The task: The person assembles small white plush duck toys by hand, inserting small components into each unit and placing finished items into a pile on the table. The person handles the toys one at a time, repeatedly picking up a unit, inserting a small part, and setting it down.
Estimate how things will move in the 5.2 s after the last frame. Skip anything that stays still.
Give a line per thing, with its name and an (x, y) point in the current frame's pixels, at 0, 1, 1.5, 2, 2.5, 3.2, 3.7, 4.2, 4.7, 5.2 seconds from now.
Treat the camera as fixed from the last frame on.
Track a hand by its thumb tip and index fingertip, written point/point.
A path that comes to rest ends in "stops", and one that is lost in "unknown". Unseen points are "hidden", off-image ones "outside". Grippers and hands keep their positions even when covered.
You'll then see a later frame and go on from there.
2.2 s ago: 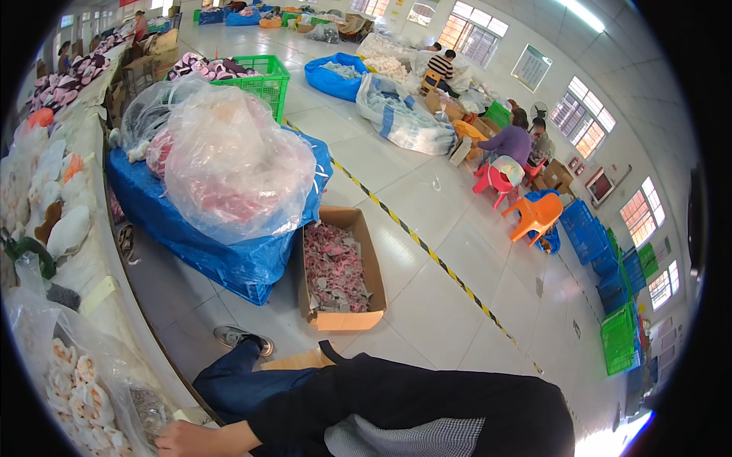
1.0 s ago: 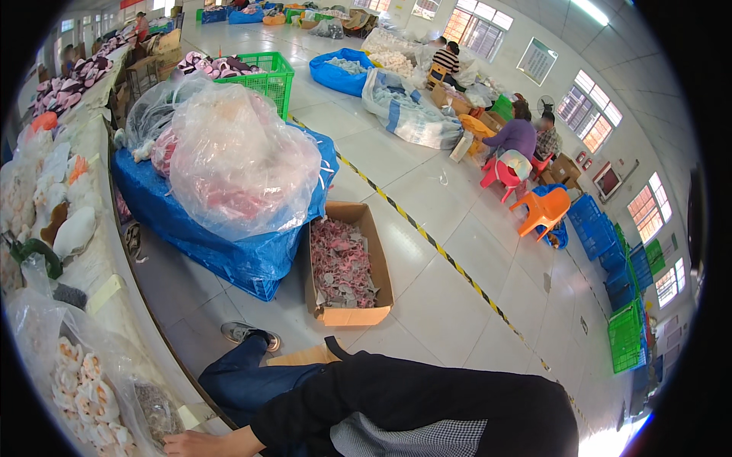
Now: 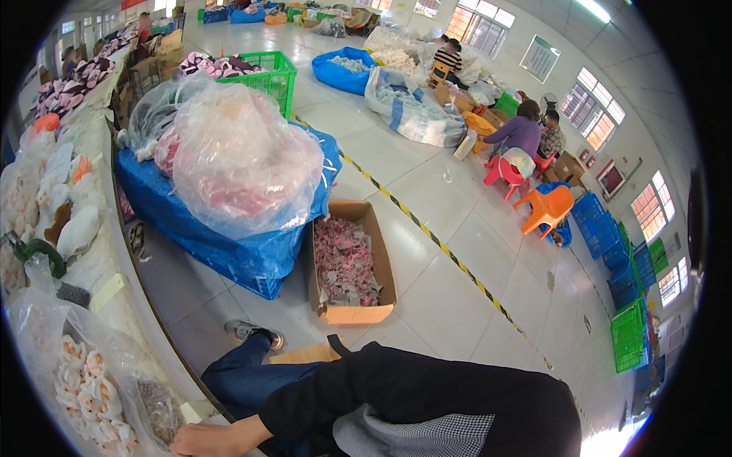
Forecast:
small white plush duck: hidden hidden (221, 448) (220, 448) (136, 449) outside stops
left hand: outside/(190, 456) outside (215, 453)/(209, 448) (212, 451)/(206, 447) outside/(119, 456) outside outside outside/(174, 454) outside outside/(193, 453)
right hand: outside/(194, 455) outside (213, 449)/(209, 446) (214, 448)/(206, 444) (204, 438)/(212, 439) outside outside (195, 442)/(185, 436) (205, 455)/(192, 451) (206, 451)/(198, 448)

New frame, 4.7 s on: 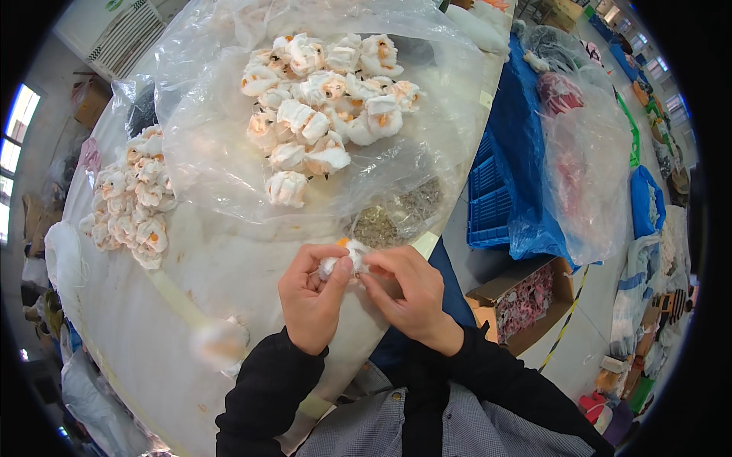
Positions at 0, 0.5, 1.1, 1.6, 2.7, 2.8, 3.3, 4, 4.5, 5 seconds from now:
small white plush duck: (343, 260) (353, 263) (360, 261) (351, 265) (361, 299) (364, 298) (361, 302) (332, 285) (331, 286) (341, 292)
left hand: (346, 261)/(343, 252) (353, 269)/(354, 257) (354, 270)/(358, 250) (352, 266)/(351, 257) (378, 293)/(377, 266) (382, 299)/(378, 278) (373, 299)/(371, 286) (340, 278)/(341, 283) (340, 278)/(341, 286) (352, 284)/(351, 291)
right hand: (364, 275)/(370, 262) (368, 274)/(376, 267) (373, 277)/(379, 269) (366, 279)/(371, 267) (383, 289)/(382, 285) (386, 289)/(384, 286) (380, 289)/(380, 287) (372, 232)/(372, 226) (374, 229)/(374, 223) (365, 276)/(368, 278)

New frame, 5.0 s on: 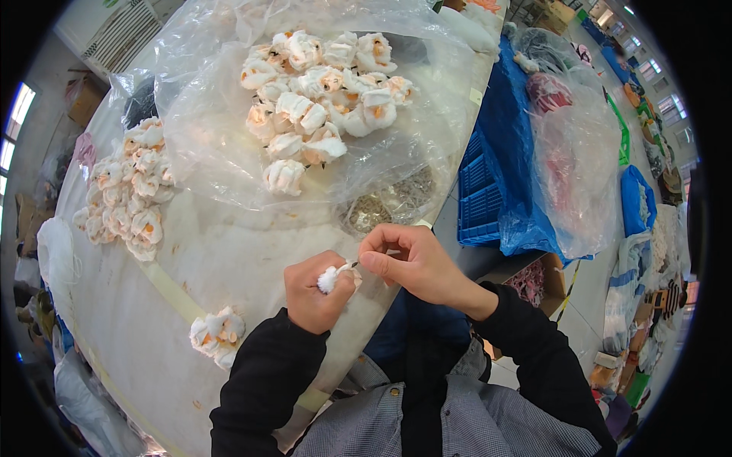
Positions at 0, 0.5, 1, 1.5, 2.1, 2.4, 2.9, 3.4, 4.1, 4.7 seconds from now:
small white plush duck: (337, 279) (340, 283) (343, 283) (352, 289) (355, 290) (354, 282) (373, 253) (365, 239) (350, 252) (357, 252)
left hand: (348, 272)/(347, 279) (351, 278)/(350, 281) (358, 278)/(353, 280) (367, 286)/(359, 285) (369, 287)/(362, 284) (365, 279)/(361, 290) (345, 257)/(344, 228) (346, 267)/(327, 218) (352, 264)/(337, 228) (362, 269)/(360, 252)
right hand: (361, 262)/(364, 265) (366, 263)/(367, 272) (367, 273)/(370, 268) (370, 283)/(373, 277) (371, 284)/(376, 278) (374, 278)/(377, 271) (394, 252)/(397, 245) (383, 235)/(388, 236) (367, 237)/(374, 239) (368, 240)/(373, 236)

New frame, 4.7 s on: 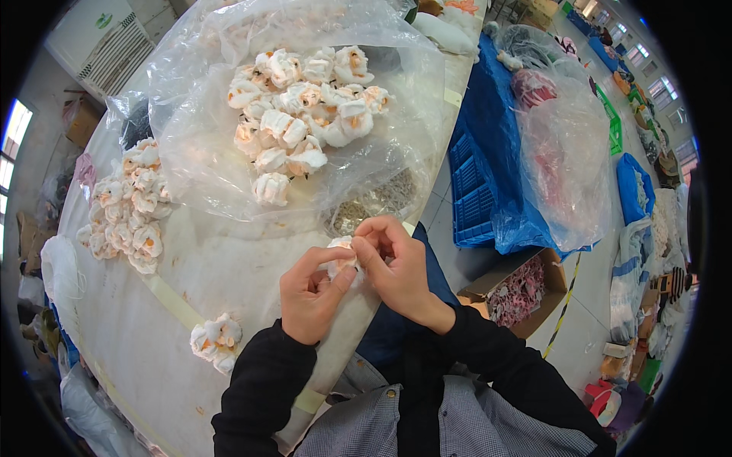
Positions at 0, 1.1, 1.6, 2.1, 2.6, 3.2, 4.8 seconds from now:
small white plush duck: (343, 256) (325, 252) (333, 256) (343, 291) (331, 280) (325, 275) (499, 310)
left hand: (349, 272)/(346, 255) (328, 256)/(317, 247) (334, 263)/(328, 245) (355, 288)/(350, 280) (335, 275)/(334, 276) (325, 269)/(329, 265) (506, 305)/(516, 285)
right hand: (353, 244)/(358, 240) (338, 274)/(345, 264) (346, 268)/(352, 262) (360, 280)/(360, 283) (359, 247)/(364, 239) (347, 257)/(343, 254) (526, 292)/(539, 278)

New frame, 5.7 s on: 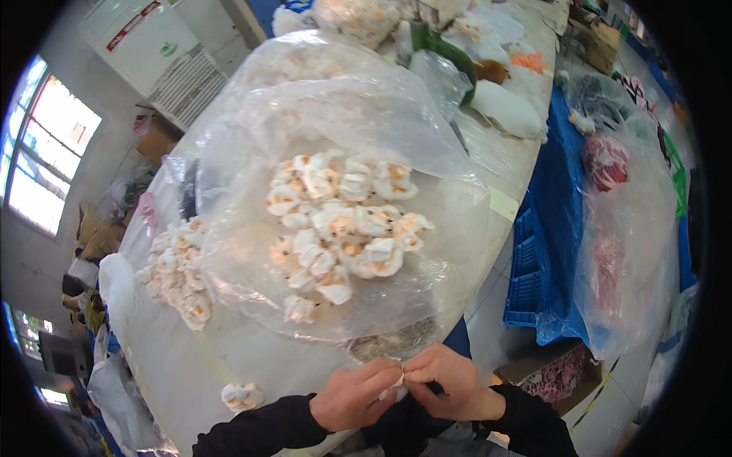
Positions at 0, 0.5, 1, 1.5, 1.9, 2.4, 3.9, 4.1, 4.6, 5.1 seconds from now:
small white plush duck: (393, 386) (336, 285) (303, 227) stops
small white plush duck: (250, 395) (250, 395) (250, 395) (278, 391) (299, 382) (340, 409) (344, 407) (349, 409) (336, 395) (335, 393)
small white plush duck: (232, 396) (232, 396) (232, 396) (270, 371) (290, 357) (283, 361) stops
small white plush duck: (245, 412) (245, 412) (245, 412) (269, 393) (273, 392) stops
left hand: (392, 392)/(402, 377) (345, 313)/(332, 281) (210, 390)/(192, 369) (282, 380)/(266, 352) (299, 372)/(308, 356) (344, 392)/(341, 385) (365, 398)/(366, 393) (365, 401)/(367, 396) (346, 383)/(350, 383) (344, 381)/(349, 381)
right hand: (406, 382)/(407, 378) (402, 371)/(401, 360) (368, 390)/(367, 385) (348, 392)/(345, 389) (350, 395)/(347, 389) (362, 404)/(361, 380) (368, 397)/(368, 392) (369, 396)/(369, 392) (373, 349)/(374, 346) (351, 377)/(356, 373)

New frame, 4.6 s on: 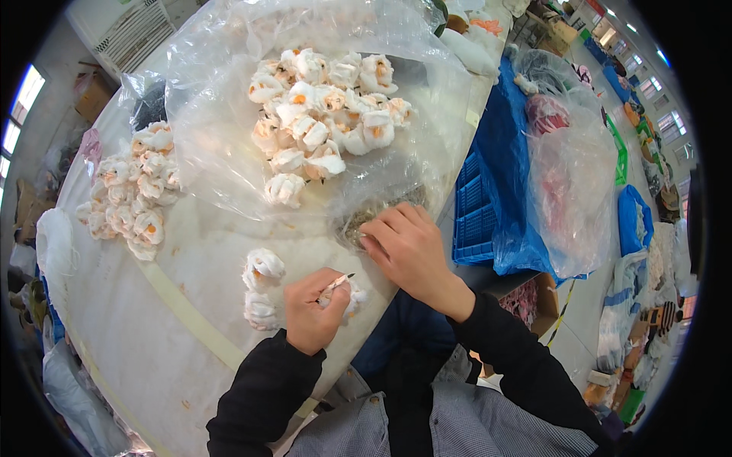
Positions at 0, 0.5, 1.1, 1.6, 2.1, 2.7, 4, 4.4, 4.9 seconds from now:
small white plush duck: (342, 294) (340, 292) (345, 297) (353, 300) (352, 296) (343, 263) (347, 272) stops
left hand: (343, 287)/(346, 288) (340, 285)/(345, 286) (348, 290)/(353, 285) (352, 296)/(352, 294) (349, 289)/(350, 286) (349, 276)/(336, 241) (346, 283)/(341, 265) stops
right hand: (368, 241)/(370, 234) (356, 268)/(358, 265) (362, 285)/(365, 278) (362, 293)/(366, 287) (358, 287)/(363, 278) (366, 269)/(370, 266) (359, 282)/(368, 275) stops

